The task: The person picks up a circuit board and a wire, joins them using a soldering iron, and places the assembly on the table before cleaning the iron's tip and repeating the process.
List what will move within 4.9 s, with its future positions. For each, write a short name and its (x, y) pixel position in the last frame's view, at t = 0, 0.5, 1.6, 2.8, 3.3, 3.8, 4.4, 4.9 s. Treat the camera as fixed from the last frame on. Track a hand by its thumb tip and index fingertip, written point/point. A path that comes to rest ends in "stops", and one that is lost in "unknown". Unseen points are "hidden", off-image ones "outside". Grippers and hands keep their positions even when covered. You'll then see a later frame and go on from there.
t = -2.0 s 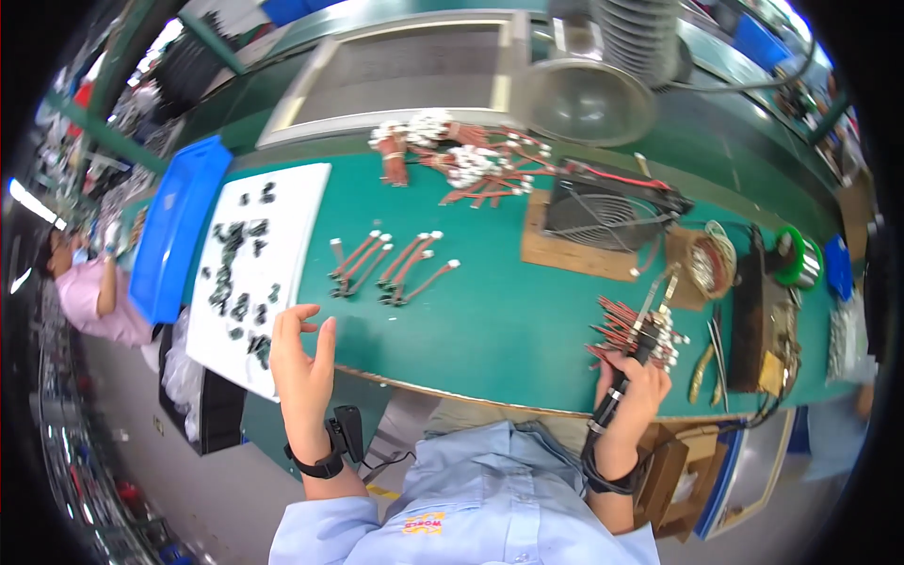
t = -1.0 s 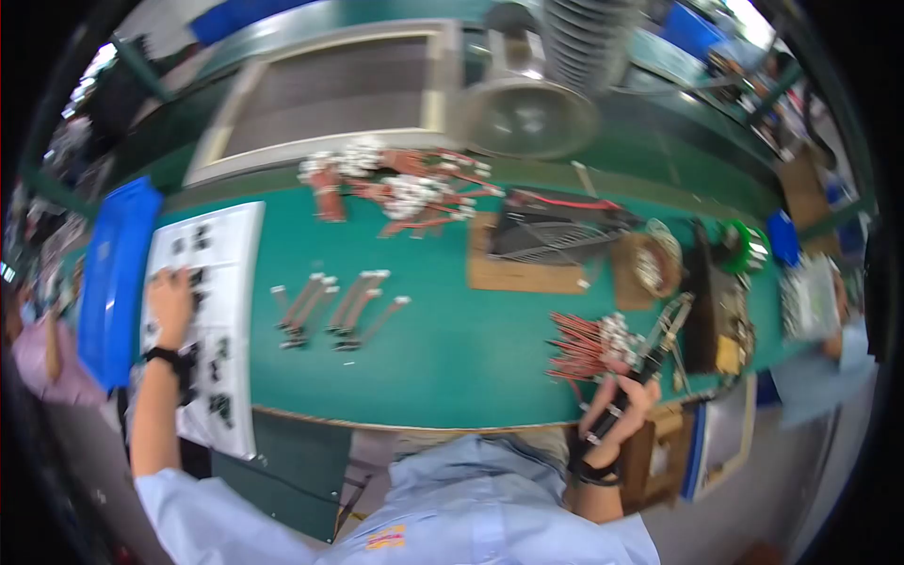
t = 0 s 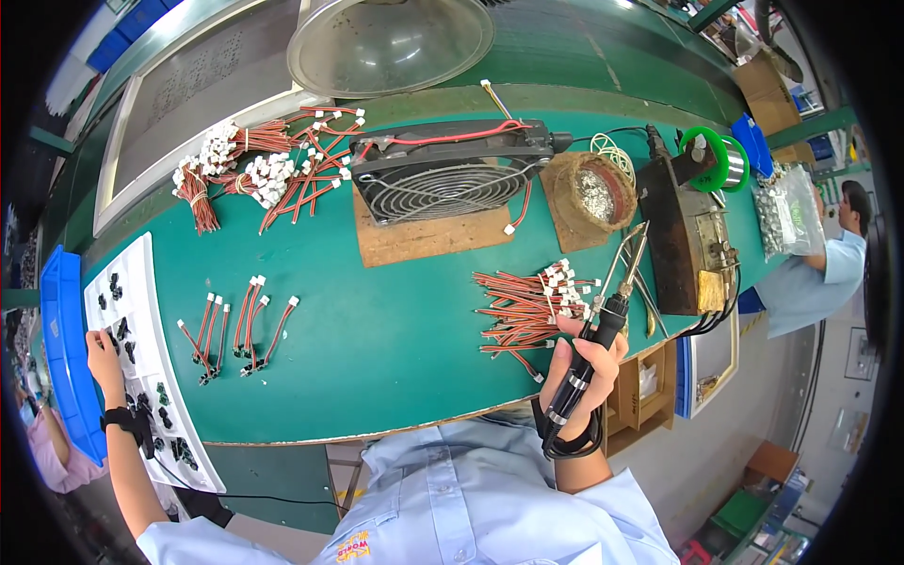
black soldering iron with solder feed tube: (600, 328) (606, 327) (591, 306) (603, 336) (600, 301) (636, 287) (661, 283) (714, 289)
handful of small green circuit boards: (105, 340) (62, 351) (445, 335) (442, 335) (428, 352) stops
bundle of red wires with white connectors: (534, 307) (534, 307) (534, 307) (534, 307) (534, 307) (558, 295) (553, 289) (555, 305)
pale rubber band: (547, 299) (547, 299) (547, 299) (547, 299) (567, 303) (588, 306) (606, 288) (657, 287)
left hand: (102, 332)/(100, 337) (66, 342)/(67, 345) (472, 361)/(464, 322) (468, 396)/(492, 362) (539, 348)/(542, 289) (530, 306)/(540, 261) (515, 316)/(542, 269) (512, 311)/(546, 281)
right hand: (561, 341)/(578, 341) (559, 337)/(583, 340) (549, 325)/(581, 318) (560, 352)/(592, 344) (573, 315)/(591, 305) (596, 302)/(623, 293) (622, 291)/(651, 281) (678, 284)/(705, 283)

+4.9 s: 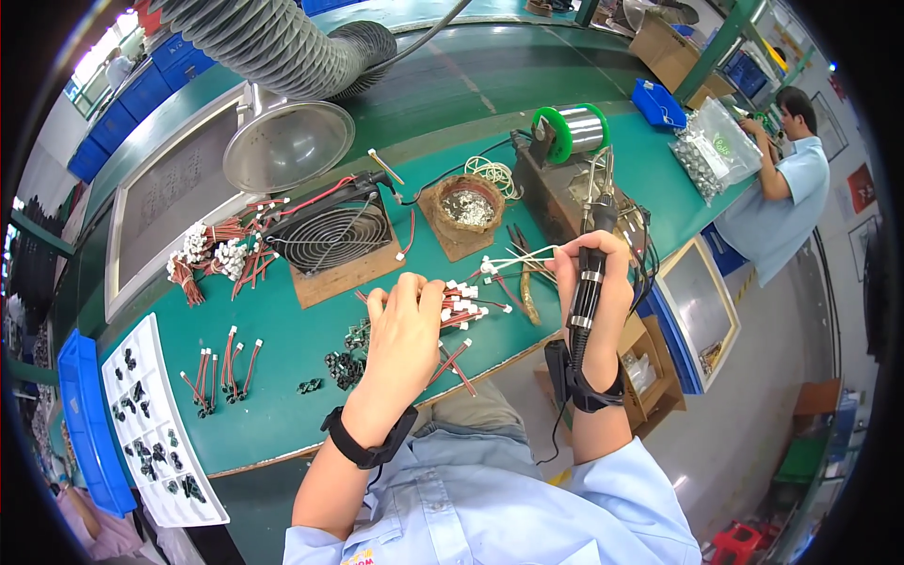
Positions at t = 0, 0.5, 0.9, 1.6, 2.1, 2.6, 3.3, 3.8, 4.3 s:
black soldering iron with solder feed tube: (596, 240) (590, 213) (563, 152) (522, 361) (477, 358) (449, 374) stops
bundle of red wires with white connectors: (455, 305) (458, 308) (429, 317) stops
pale rubber band: (527, 258) (525, 223) (525, 165) hidden hidden hidden hidden hidden hidden
small green circuit board: hidden hidden hidden hidden (372, 376) (414, 411) hidden hidden hidden
red and black wire with white connector: (460, 373) (460, 373) (460, 373) (460, 373) (449, 384) (418, 401) (400, 414) (399, 414) (409, 417)
left hand: (420, 319)/(438, 288) (430, 323)/(440, 277) (429, 354)/(419, 289) (423, 406)/(413, 390) (385, 390)/(383, 382) (405, 426)/(404, 418) (413, 435)/(410, 426) (413, 437)/(405, 429) (420, 436)/(416, 425)
right hand: (559, 251)/(581, 238) (554, 228)/(575, 211) (560, 164)/(562, 143) (491, 396)/(506, 383) (458, 400)/(469, 386) (439, 428)/(439, 426) (433, 430)/(437, 421) (434, 428)/(439, 420) (441, 431)/(441, 418)

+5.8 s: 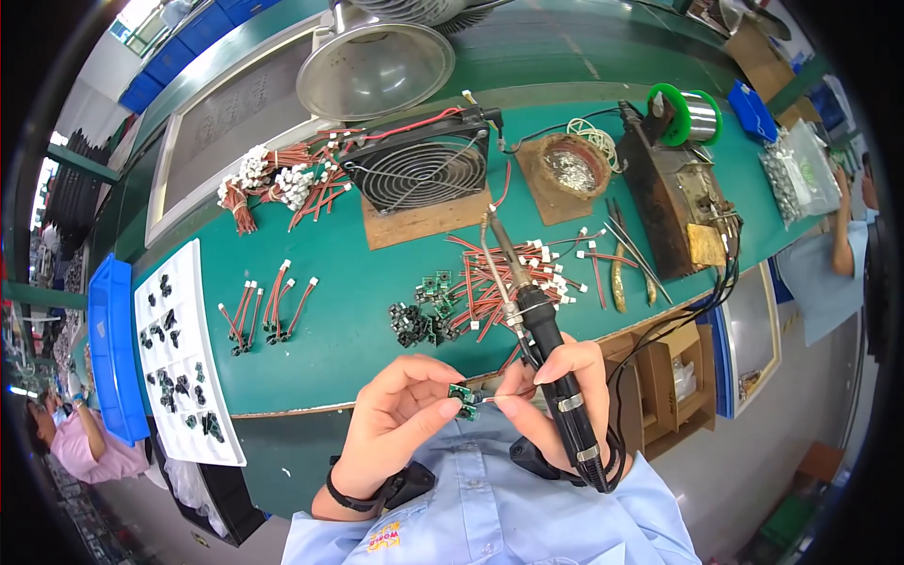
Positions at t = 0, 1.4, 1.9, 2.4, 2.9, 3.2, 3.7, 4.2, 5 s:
black soldering iron with solder feed tube: (540, 322) (513, 344) (515, 341) (511, 337) (512, 335) (514, 337) (515, 338) (514, 342) (574, 380)
small green circuit board: (463, 400) (457, 407) (460, 407) (460, 407) (462, 408) (463, 409) (471, 415) (477, 426) (444, 352)
red and black wire with white connector: (497, 386) (475, 415) (479, 414) (479, 413) (482, 413) (484, 415) (495, 414) (505, 414) (475, 324)
right hand: (499, 401)/(541, 373) (468, 415)/(503, 406) (471, 415)/(509, 403) (471, 415)/(508, 401) (475, 416)/(511, 398) (477, 416)/(516, 400) (488, 416)/(519, 399) (488, 431)/(523, 396) (537, 442)/(580, 375)

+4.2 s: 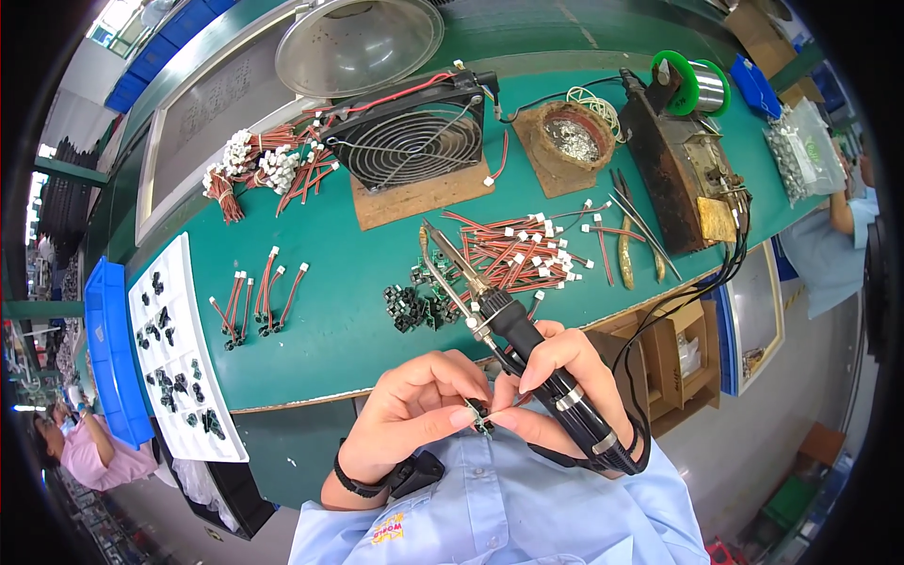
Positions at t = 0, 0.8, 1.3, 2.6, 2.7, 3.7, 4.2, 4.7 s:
black soldering iron with solder feed tube: (516, 325) (581, 363) (529, 397) (537, 396) (537, 396) (624, 318) (631, 256) (623, 384)
small green circuit board: (479, 417) (441, 337) (430, 328) (441, 331) (441, 331) (429, 365) (426, 396) (435, 372)
red and black wire with white connector: (508, 403) (472, 305) (461, 297) (472, 299) (472, 299) (478, 329) (484, 365) (479, 341)
left hand: (466, 415)/(474, 396) (437, 338)/(425, 331) (432, 330)/(417, 324) (441, 335)/(428, 329) (441, 335)/(428, 329) (414, 351)/(409, 345) (410, 387)/(406, 374) (430, 380)/(422, 363)
right hand: (492, 421)/(528, 384) (544, 430)/(587, 358) (530, 438)/(532, 407) (534, 442)/(547, 400) (534, 442)/(546, 400) (595, 369)/(630, 323) (601, 246)/(624, 202) (617, 410)/(643, 369)

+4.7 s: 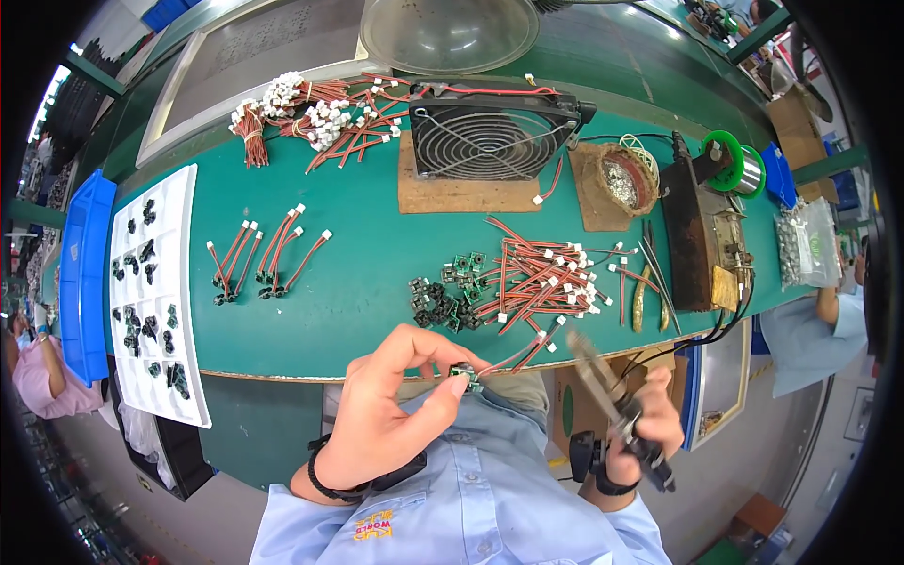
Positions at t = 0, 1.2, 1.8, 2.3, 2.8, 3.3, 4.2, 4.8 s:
black soldering iron with solder feed tube: (629, 417) (617, 395) (578, 356) (568, 327) (597, 337) (607, 353) (653, 350) (596, 321)
small green circuit board: (465, 377) (467, 371) (329, 351) (368, 355) (518, 404) (513, 424) (345, 324) (341, 350)
red and black wire with white connector: (516, 355) (500, 364) (371, 324) (404, 327) (536, 386) (492, 374) (403, 347) (397, 328)
red and black wire with white connector: (538, 346) (538, 346) (538, 346) (531, 355) (564, 410) (567, 415) (434, 271) (370, 393)
left hand: (457, 384)/(453, 366) (459, 373)/(461, 357) (315, 343)/(318, 333) (353, 352)/(353, 339) (493, 402)/(504, 387) (497, 413)/(515, 403) (356, 287)/(360, 289) (336, 347)/(329, 321)
right hand: (618, 440)/(649, 405) (576, 446)/(611, 415) (549, 385)/(554, 384) (534, 369)/(537, 366) (529, 411)/(583, 382) (531, 414)/(583, 405) (573, 405)/(625, 386) (568, 343)/(584, 333)

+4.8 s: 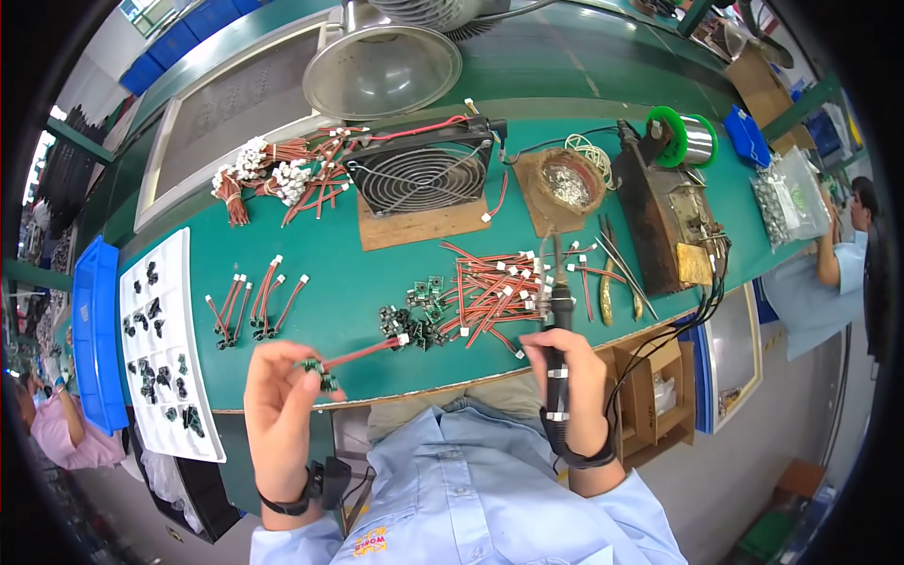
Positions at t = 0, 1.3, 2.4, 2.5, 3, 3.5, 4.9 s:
black soldering iron with solder feed tube: (559, 322) (522, 351) (539, 344) (549, 342) (523, 341) (506, 343) (504, 337)
small green circuit board: (319, 374) (463, 405) (464, 398) (448, 398) stops
red and black wire with white connector: (364, 352) (480, 398) (484, 394) (484, 388) (478, 386) (470, 393) (470, 390)
red and black wire with white connector: (339, 405) (484, 413) (505, 407) (513, 404) (502, 408) (496, 410) (508, 406)
left hand: (315, 372)/(306, 351) (463, 425)/(464, 409) (459, 416)/(463, 396) (451, 412)/(447, 385) (436, 394)/(452, 371) stops
right hand: (537, 348)/(547, 336) (485, 418)/(514, 394) (494, 411)/(529, 393) (498, 411)/(535, 386) (478, 416)/(515, 389) (467, 423)/(500, 400) (467, 421)/(504, 394)

